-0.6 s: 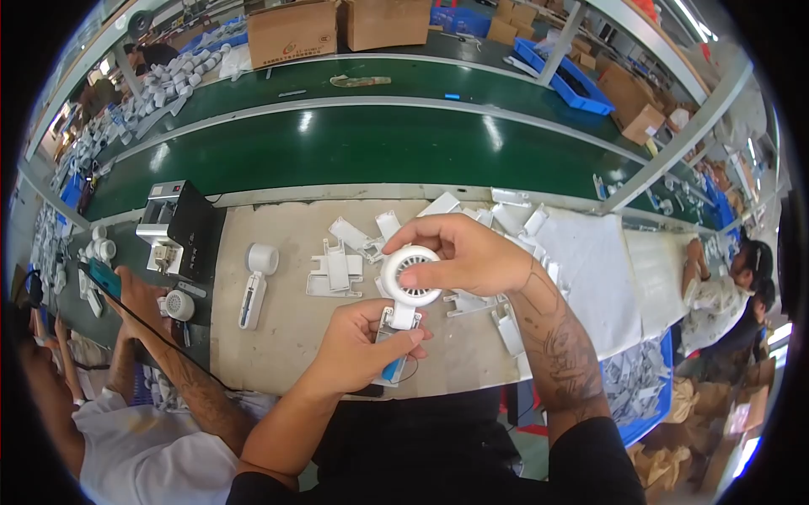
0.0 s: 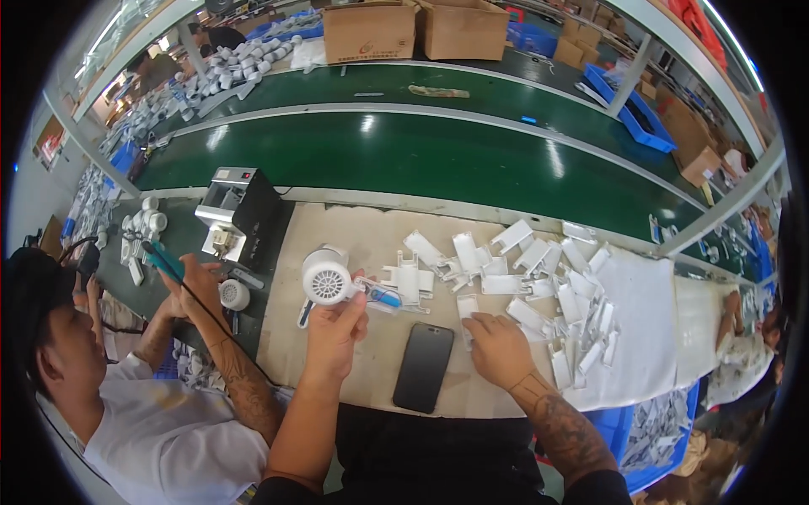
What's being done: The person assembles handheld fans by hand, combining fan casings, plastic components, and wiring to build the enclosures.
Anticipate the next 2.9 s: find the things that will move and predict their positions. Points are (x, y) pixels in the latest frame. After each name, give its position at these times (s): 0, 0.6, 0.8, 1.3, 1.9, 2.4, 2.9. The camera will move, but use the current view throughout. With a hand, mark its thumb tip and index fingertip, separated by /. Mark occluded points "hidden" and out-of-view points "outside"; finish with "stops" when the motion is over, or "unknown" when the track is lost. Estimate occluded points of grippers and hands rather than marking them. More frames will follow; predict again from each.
white handheld fan with blue battery: (354, 285) (370, 281) (381, 282) (396, 281) (428, 297) (409, 304) (394, 299)
white plastic handle cover: (469, 316) (478, 341) (474, 352) (468, 363) (457, 326) (444, 334) (424, 328)
left hand: (361, 296)/(362, 278) (374, 290)/(383, 272) (373, 287)/(393, 272) (382, 284)/(406, 276) (424, 305)/(438, 284) (422, 322)/(417, 290) (397, 309)/(396, 286)
right hand: (478, 343)/(469, 321) (493, 380)/(476, 365) (493, 369)/(473, 352) (489, 359)/(477, 347) (460, 346)/(467, 339) (452, 349)/(470, 336) (441, 356)/(454, 355)

